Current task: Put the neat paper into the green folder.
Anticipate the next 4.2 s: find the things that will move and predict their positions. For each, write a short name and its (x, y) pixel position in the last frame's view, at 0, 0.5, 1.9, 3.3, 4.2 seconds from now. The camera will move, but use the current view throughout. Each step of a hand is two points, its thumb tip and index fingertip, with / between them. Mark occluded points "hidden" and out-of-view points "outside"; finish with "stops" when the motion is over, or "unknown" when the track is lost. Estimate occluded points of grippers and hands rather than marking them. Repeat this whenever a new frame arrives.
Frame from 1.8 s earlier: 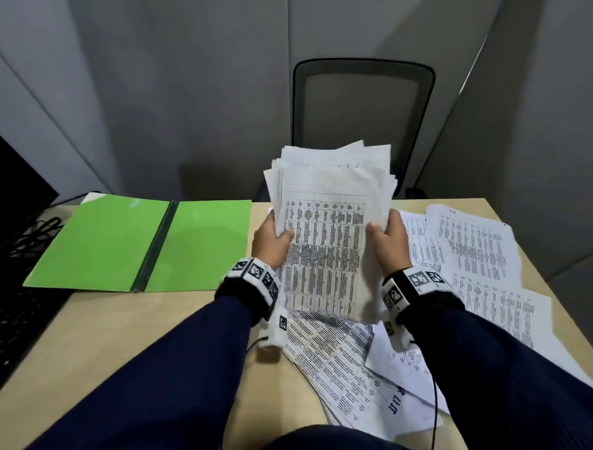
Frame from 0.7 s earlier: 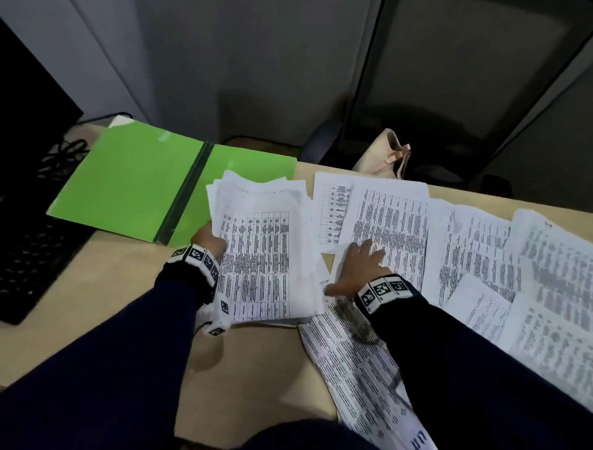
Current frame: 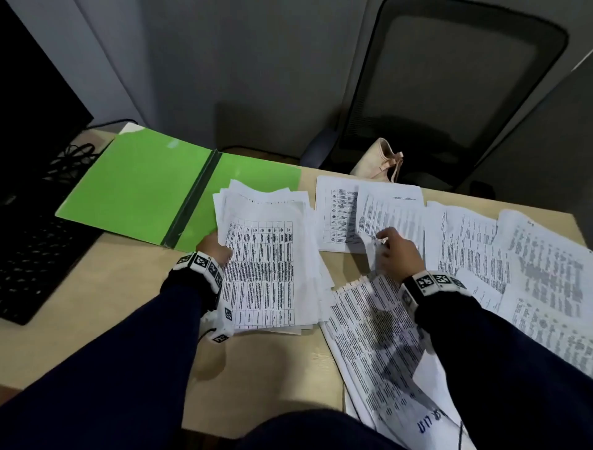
main stack of printed papers: (269, 260) (255, 271) (276, 310) (258, 305) (283, 308)
printed table sheet: (394, 227) (363, 296) (345, 261) (352, 244) (283, 284)
sheets marked TASK LIST: (380, 353) (380, 353) (337, 352) (342, 353) (288, 379)
left hand: (228, 251)/(225, 240) (208, 262)/(206, 251) (247, 300)/(244, 285) (247, 279)/(241, 280) (255, 291)/(242, 286)
right hand: (382, 250)/(378, 237) (351, 352)/(356, 323) (346, 269)/(344, 269) (400, 285)/(395, 284) (323, 318)/(334, 296)

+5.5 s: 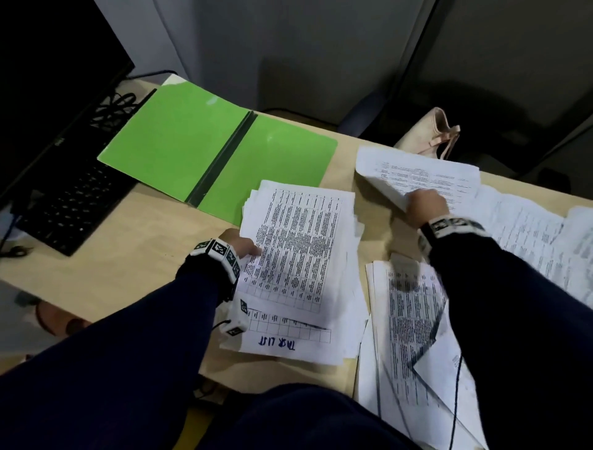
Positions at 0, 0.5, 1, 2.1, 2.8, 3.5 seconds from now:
printed list sheet: (417, 178) (462, 176) (438, 304) (443, 379) (357, 291) (272, 239)
bunch of printed table sheets: (408, 339) (408, 339) (408, 339) (408, 339) (359, 371) (279, 319)
left hand: (262, 250)/(249, 248) (259, 252)/(247, 243) (255, 256)/(245, 244) (253, 261)/(249, 256) (254, 256)/(250, 251) (267, 242)/(253, 238)
right hand: (411, 208)/(411, 207) (528, 173)/(523, 155) (460, 264)/(456, 253) (369, 331)/(399, 295) (377, 240)/(388, 245) (381, 250)/(407, 238)

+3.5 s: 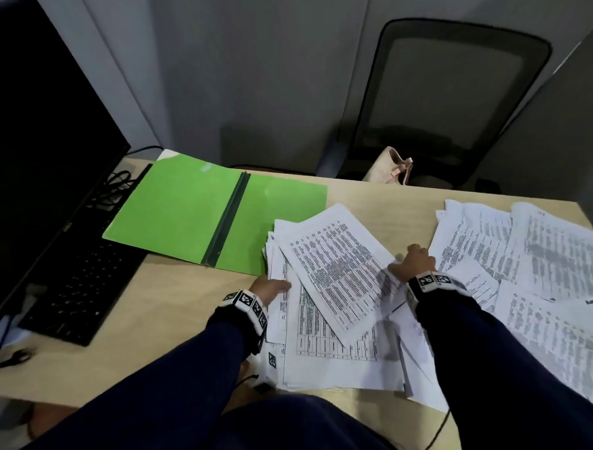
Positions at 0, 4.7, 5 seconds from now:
main stack of printed papers: (324, 311) (318, 297) (325, 299)
loose bunch of printed sheets: (547, 334) (427, 317) (467, 288)
left hand: (295, 283)/(272, 283) (296, 289)/(278, 289) (291, 293)/(288, 294)
right hand: (395, 266)/(411, 253) (483, 312)/(481, 308) (539, 277)/(524, 270)

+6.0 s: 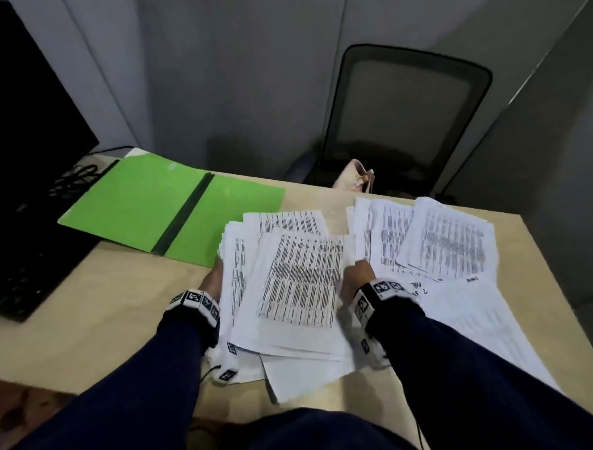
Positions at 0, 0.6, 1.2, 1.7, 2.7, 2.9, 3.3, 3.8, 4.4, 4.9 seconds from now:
main stack of printed papers: (283, 302) (276, 290) (303, 264) (338, 136) (322, 209) (320, 200) (317, 210) (341, 238) (330, 285) (326, 289)
sheets marked PAGE 2: (482, 320) (482, 320) (482, 320) (482, 320) (482, 320) (482, 320) (482, 320) (482, 320) (472, 341) (470, 348)
left hand: (219, 258)/(230, 280) (244, 285)/(234, 287) (262, 266)/(257, 244) (280, 182)/(260, 166) (294, 210)/(282, 192) (290, 193)/(279, 185) (294, 222)/(283, 206) (312, 223)/(305, 215) (302, 270)/(292, 259) (294, 274)/(286, 264)
right hand: (341, 273)/(346, 279) (327, 284)/(333, 272) (338, 269)/(348, 263) (377, 176)/(380, 161) (365, 204)/(374, 184) (359, 197)/(364, 182) (364, 233)/(369, 216) (407, 239)/(397, 238) (455, 322)/(485, 312) (466, 329)/(523, 327)

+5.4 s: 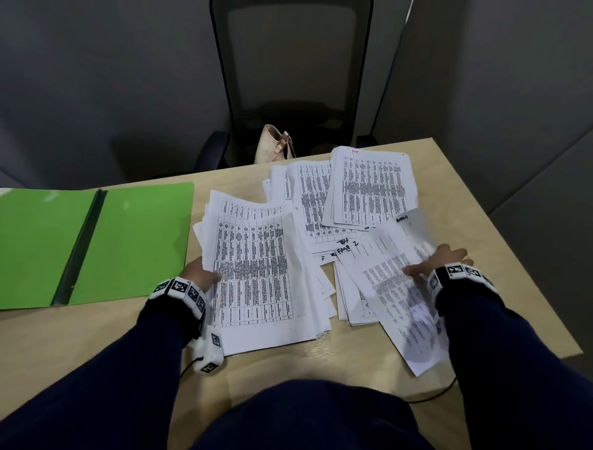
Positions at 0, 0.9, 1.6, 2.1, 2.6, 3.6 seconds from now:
main stack of printed papers: (261, 274) (249, 284) (238, 288) (197, 307) (164, 322) (180, 314)
sheets marked PAGE 2: (398, 288) (406, 305) (387, 316) (258, 179) (159, 294) (119, 319)
left hand: (219, 275)/(211, 265) (203, 289)/(197, 274) (191, 287)/(188, 278) (145, 305)/(137, 296) (132, 298)/(123, 302) (139, 300)/(136, 308)
right hand: (404, 271)/(443, 256) (431, 251)/(432, 254) (410, 244)/(414, 249) (267, 105)/(272, 78) (246, 233)/(258, 226) (197, 301)/(219, 302)

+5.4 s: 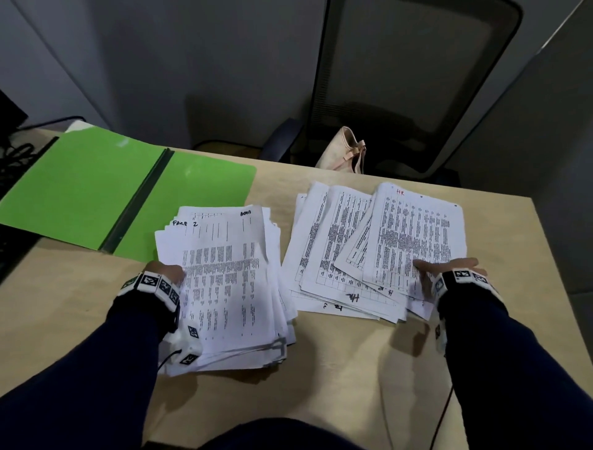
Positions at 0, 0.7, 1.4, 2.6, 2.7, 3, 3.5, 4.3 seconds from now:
main stack of printed papers: hidden (229, 286) (228, 287) (258, 296) (257, 293) stops
sheets marked HR: hidden (381, 235) (341, 259) (263, 288) (260, 285) hidden hidden hidden
few printed sheets: hidden hidden hidden hidden hidden (318, 237) (377, 261) (388, 270)

